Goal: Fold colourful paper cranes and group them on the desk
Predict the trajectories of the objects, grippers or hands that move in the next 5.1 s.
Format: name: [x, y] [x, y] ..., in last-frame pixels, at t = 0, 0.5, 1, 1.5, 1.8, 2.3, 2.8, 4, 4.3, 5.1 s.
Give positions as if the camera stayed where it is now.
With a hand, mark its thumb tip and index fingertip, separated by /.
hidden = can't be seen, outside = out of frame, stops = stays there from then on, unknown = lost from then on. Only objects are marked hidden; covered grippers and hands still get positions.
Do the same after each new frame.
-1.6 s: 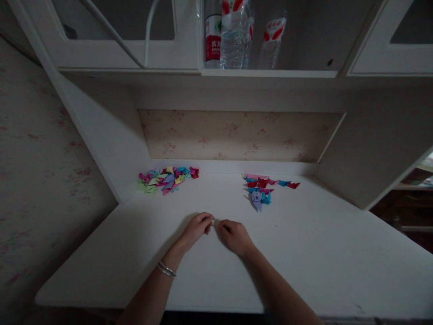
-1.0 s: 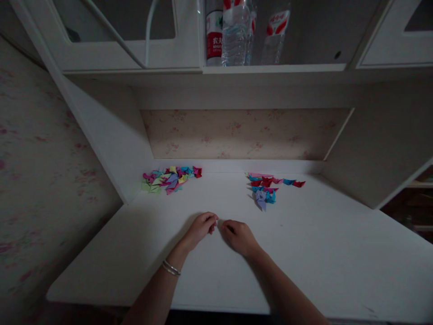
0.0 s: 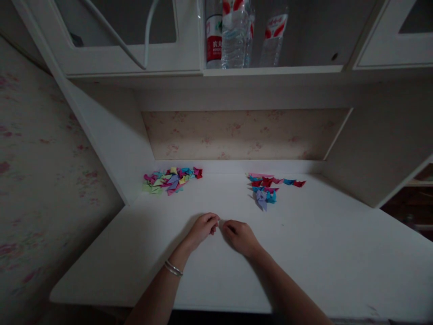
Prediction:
yellow paper crane: [184, 181] [184, 181] [184, 181] [184, 181] [184, 181] [184, 181] [184, 181] [197, 184] [224, 218] [227, 223]
left hand: [219, 219]/[220, 221] [219, 219]/[221, 222] [219, 219]/[220, 222] [219, 219]/[221, 222] [219, 219]/[221, 222] [191, 193]/[193, 195] [182, 186]/[183, 185] [192, 187]/[194, 185] [217, 212]/[218, 209] [221, 219]/[220, 216]
right hand: [226, 227]/[222, 231] [227, 228]/[223, 233] [227, 228]/[223, 233] [227, 227]/[223, 233] [227, 228]/[223, 233] [225, 230]/[223, 236] [225, 230]/[225, 236] [229, 222]/[225, 226] [235, 212]/[233, 205] [233, 218]/[232, 217]

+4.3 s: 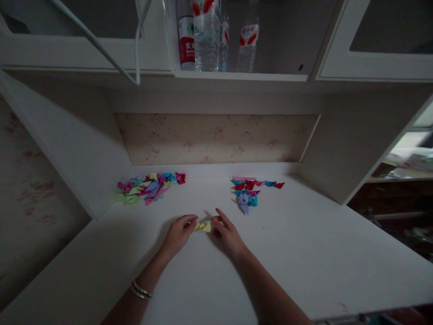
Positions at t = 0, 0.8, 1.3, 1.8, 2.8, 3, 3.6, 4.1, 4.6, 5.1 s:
left hand: [195, 221]/[198, 217] [199, 229]/[199, 225] [201, 232]/[202, 232] [200, 230]/[200, 230] [196, 226]/[197, 233] [196, 227]/[197, 232] [196, 227]/[197, 234] [196, 227]/[197, 234] [196, 228]/[197, 234] [196, 227]/[198, 230]
right hand: [214, 220]/[213, 211] [212, 226]/[212, 225] stops

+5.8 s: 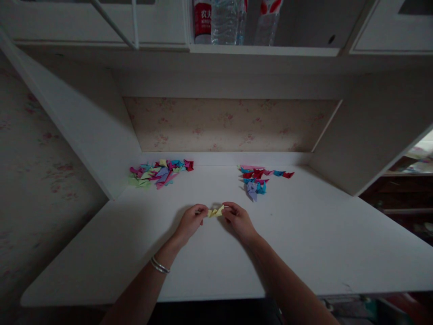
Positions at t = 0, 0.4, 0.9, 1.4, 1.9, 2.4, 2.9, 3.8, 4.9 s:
yellow paper crane: [216, 211] [215, 209] [233, 181] [269, 174] [270, 176] [267, 176] stops
left hand: [208, 211]/[209, 212] [207, 209]/[205, 210] [226, 179]/[226, 180] [264, 169]/[264, 169] [265, 170]/[262, 170] [256, 169]/[257, 171] [218, 202]/[221, 206] [209, 207]/[211, 203] [206, 209]/[208, 203]
right hand: [223, 210]/[222, 206] [223, 210]/[224, 206] [220, 209]/[218, 209] [223, 210]/[221, 212] [226, 205]/[220, 204] [222, 212]/[219, 213] [220, 211]/[216, 214] [215, 218]/[213, 220] [215, 218]/[213, 222]

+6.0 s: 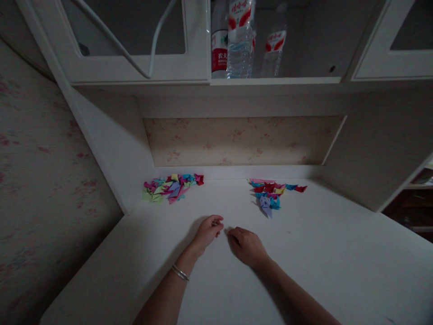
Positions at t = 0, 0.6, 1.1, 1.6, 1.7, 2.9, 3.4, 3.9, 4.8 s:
right hand: [232, 236]/[230, 241] [232, 236]/[231, 240] [233, 236]/[230, 241] [232, 236]/[231, 241] [232, 236]/[231, 241] [233, 236]/[231, 241] [233, 236]/[231, 241] [233, 237]/[230, 241] [195, 201]/[192, 199]

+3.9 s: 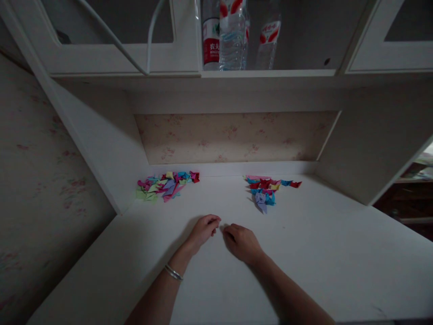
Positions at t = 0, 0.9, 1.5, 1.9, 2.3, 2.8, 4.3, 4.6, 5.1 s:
pink folded paper: [172, 193] [172, 193] [173, 193] [178, 195] [188, 202] [186, 199] [213, 216] stops
left hand: [220, 221]/[222, 222] [217, 219]/[220, 222] [217, 219]/[220, 222] [217, 219]/[218, 222] [218, 222]/[218, 226] [217, 221]/[217, 225] [222, 221]/[221, 230] stops
right hand: [228, 234]/[225, 237] [190, 198]/[187, 197] [184, 193]/[185, 193] [192, 198]/[191, 199] [197, 204]/[203, 205] [198, 205]/[200, 205] [227, 225]/[229, 225] stops

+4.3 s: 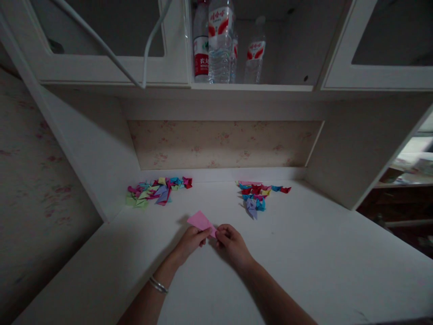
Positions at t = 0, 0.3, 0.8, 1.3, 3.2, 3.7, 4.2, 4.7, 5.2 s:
pink folded paper: [202, 223] [202, 224] [202, 223] [202, 223] hidden hidden [250, 183] stops
left hand: [211, 228]/[210, 238] [212, 229]/[209, 239] [212, 229]/[209, 238] [213, 229]/[210, 238] [208, 219]/[207, 230] [207, 220]/[207, 231] [208, 221]/[209, 229] [209, 228]/[210, 235] [207, 233]/[212, 232]

